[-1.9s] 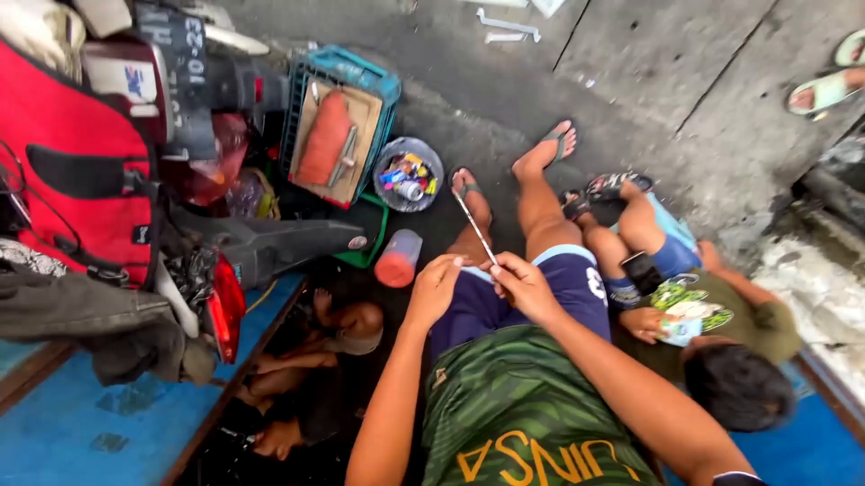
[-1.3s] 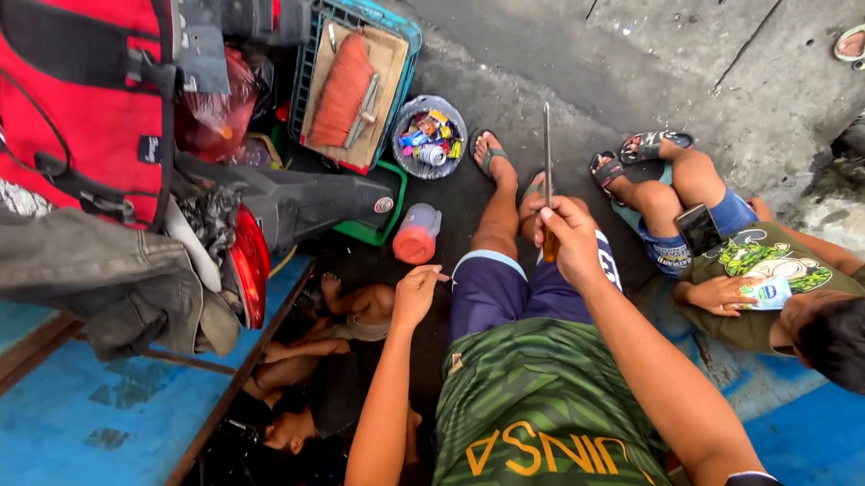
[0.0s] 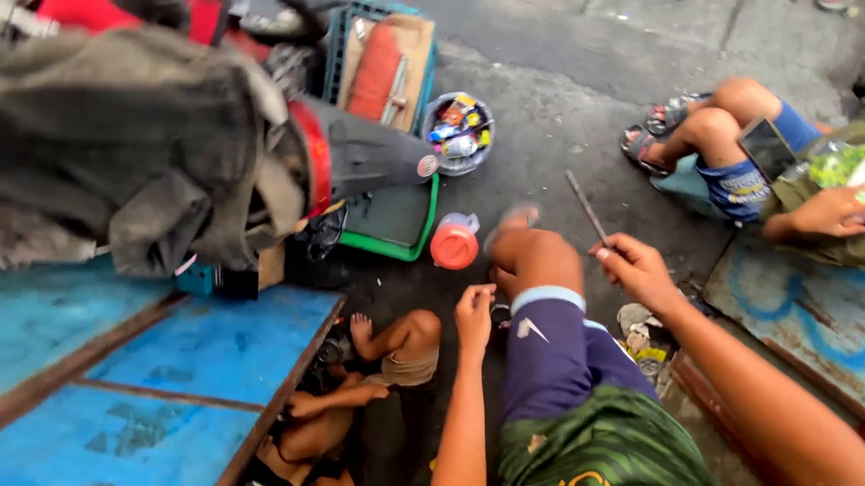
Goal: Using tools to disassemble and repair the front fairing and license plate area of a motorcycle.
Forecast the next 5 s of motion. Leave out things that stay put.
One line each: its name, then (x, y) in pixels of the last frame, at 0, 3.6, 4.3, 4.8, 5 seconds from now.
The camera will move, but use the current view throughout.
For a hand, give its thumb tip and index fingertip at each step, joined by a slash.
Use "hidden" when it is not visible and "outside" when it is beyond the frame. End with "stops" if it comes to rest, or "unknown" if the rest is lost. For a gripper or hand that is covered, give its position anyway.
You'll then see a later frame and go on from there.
long screwdriver with amber handle: (596, 227) (404, 182) (657, 266) (586, 182) (561, 149)
left hand: (485, 291)/(493, 287) (321, 285)/(324, 278) (358, 138)/(315, 130) (371, 114)/(328, 121) (353, 99)/(312, 114)
right hand: (601, 252)/(595, 253) (381, 161)/(376, 161) (645, 287)/(644, 281) (593, 205)/(593, 208) (569, 161)/(561, 156)

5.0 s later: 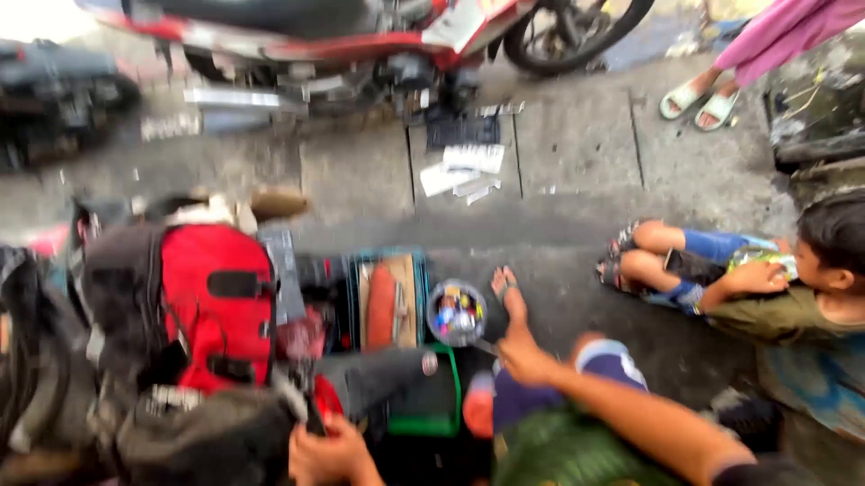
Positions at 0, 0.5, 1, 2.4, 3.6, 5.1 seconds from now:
long screwdriver with amber handle: (495, 351) (538, 206) (595, 134) (443, 139) (442, 111) (424, 130)
left hand: (327, 416)/(310, 428) (395, 297)/(375, 290) (530, 169)/(520, 154) (444, 132)/(454, 133) (434, 118)/(440, 118) (422, 131)/(428, 133)
right hand: (502, 359)/(498, 355) (532, 220)/(528, 222) (587, 144)/(581, 145) (468, 152)/(469, 160) (477, 195)/(482, 191) (467, 169)/(471, 166)

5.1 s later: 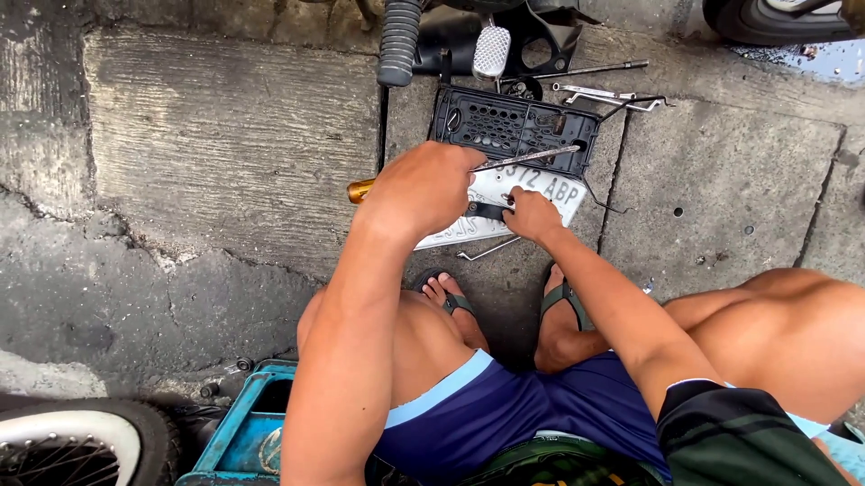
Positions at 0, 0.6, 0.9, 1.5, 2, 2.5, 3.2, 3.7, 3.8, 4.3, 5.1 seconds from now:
long screwdriver with amber handle: (470, 170) (471, 170) (470, 171) (466, 164) (459, 166) (459, 166) (459, 167) (458, 168) (458, 172) (458, 167) (456, 157)
left hand: (465, 178)/(478, 182) (468, 177)/(480, 183) (467, 179)/(478, 184) (466, 183)/(468, 155) (459, 187)/(460, 158) (462, 186)/(462, 158) (461, 188)/(460, 159) (461, 192)/(458, 162) (461, 194)/(459, 163) (460, 188)/(460, 159) (459, 177)/(459, 148)
right hand: (506, 215)/(513, 205) (506, 222)/(514, 212) (507, 221)/(512, 212) (501, 219)/(512, 209) (504, 221)/(512, 212) (496, 224)/(500, 217) (497, 210)/(495, 212) (505, 223)/(500, 220) (504, 224)/(498, 223) (496, 209)/(501, 203) (472, 218)/(473, 209)

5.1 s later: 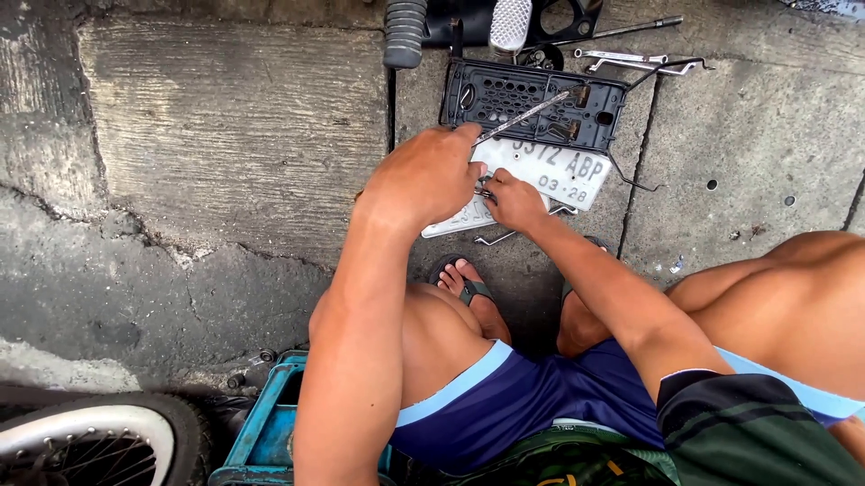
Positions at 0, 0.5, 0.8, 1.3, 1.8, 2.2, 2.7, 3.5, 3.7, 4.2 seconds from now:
black slotted metal bracket: (489, 193) (496, 186) (506, 192) (495, 183) (505, 199) (496, 187) (496, 186) (498, 178) stops
small silver open-end wrench: (507, 184) (499, 187) (500, 173) (495, 183) (512, 178) (490, 203) hidden hidden hidden hidden
right hand: (488, 201)/(488, 191) (490, 192)/(492, 192) (495, 177)/(489, 178) (490, 192)/(493, 194) (505, 186)/(506, 178) (485, 208)/(486, 201) (489, 206)/(491, 204) (496, 198)/(504, 188) (494, 199)/(502, 186) (498, 195)/(502, 194)

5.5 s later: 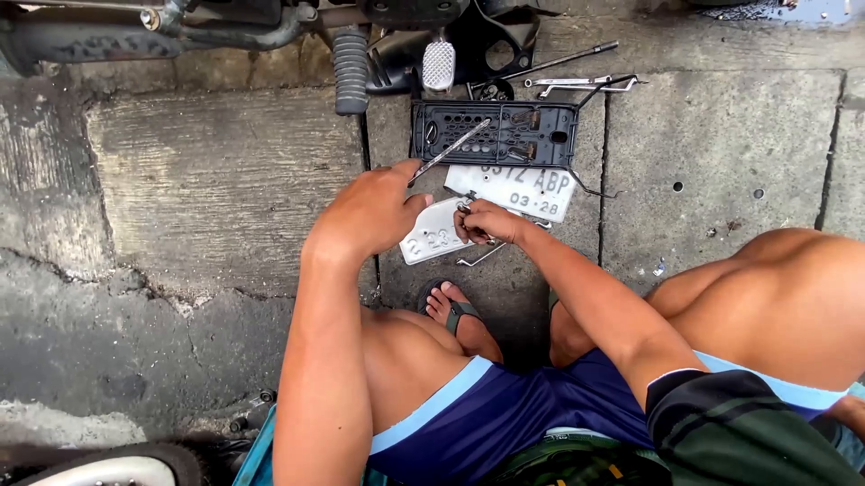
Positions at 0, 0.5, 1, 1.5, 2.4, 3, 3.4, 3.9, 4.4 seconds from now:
long screwdriver with amber handle: (414, 175) (411, 172) (410, 168) (415, 162) (444, 224) (441, 208) (448, 205) (450, 171) (450, 171)
black slotted metal bracket: (476, 211) (486, 204) (486, 201) (593, 123) (585, 139) (624, 125) (660, 53) (597, 53) (550, 19)
small silver open-end wrench: (468, 213) (504, 197) (555, 175) (631, 141) (639, 148) (686, 124) (705, 43) (655, 53) outside
left hand: (421, 198)/(417, 166) (420, 193)/(413, 163) (417, 189)/(412, 161) (407, 168)/(407, 159) (452, 224)/(452, 226) (444, 212)/(441, 207) (456, 211)/(452, 203) (565, 142)/(553, 115) outside
right hand: (464, 227)/(464, 239) (483, 217)/(497, 205) (494, 210)/(499, 211) (644, 139)/(651, 138) (678, 139)/(663, 138) (723, 117)/(710, 122) (722, 59)/(730, 73) (653, 55)/(684, 74) (555, 15)/outside

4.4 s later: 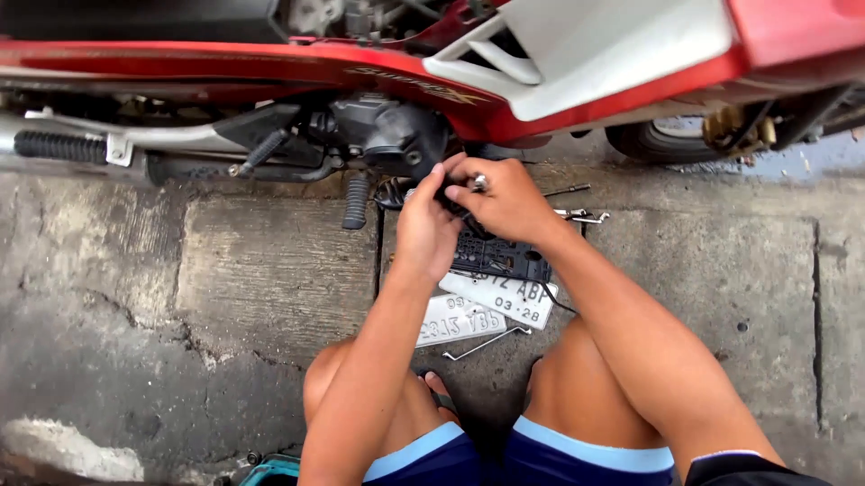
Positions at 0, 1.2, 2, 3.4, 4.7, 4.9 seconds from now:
black slotted metal bracket: (450, 196) (422, 195) (403, 195) (443, 194) (388, 207) (400, 206)
small silver open-end wrench: (480, 184) (510, 172) (459, 207) (450, 214) (464, 208) (460, 218)
left hand: (442, 174)/(458, 161) (447, 199)/(453, 181) (410, 203)/(430, 186) (442, 235)/(432, 194) (371, 187)/(400, 172) (377, 183)/(406, 166)
right hand: (447, 196)/(445, 186) (476, 178)/(482, 163) (438, 204)/(429, 190) (459, 221)/(440, 171) (449, 200)/(446, 193) (427, 212)/(426, 201)

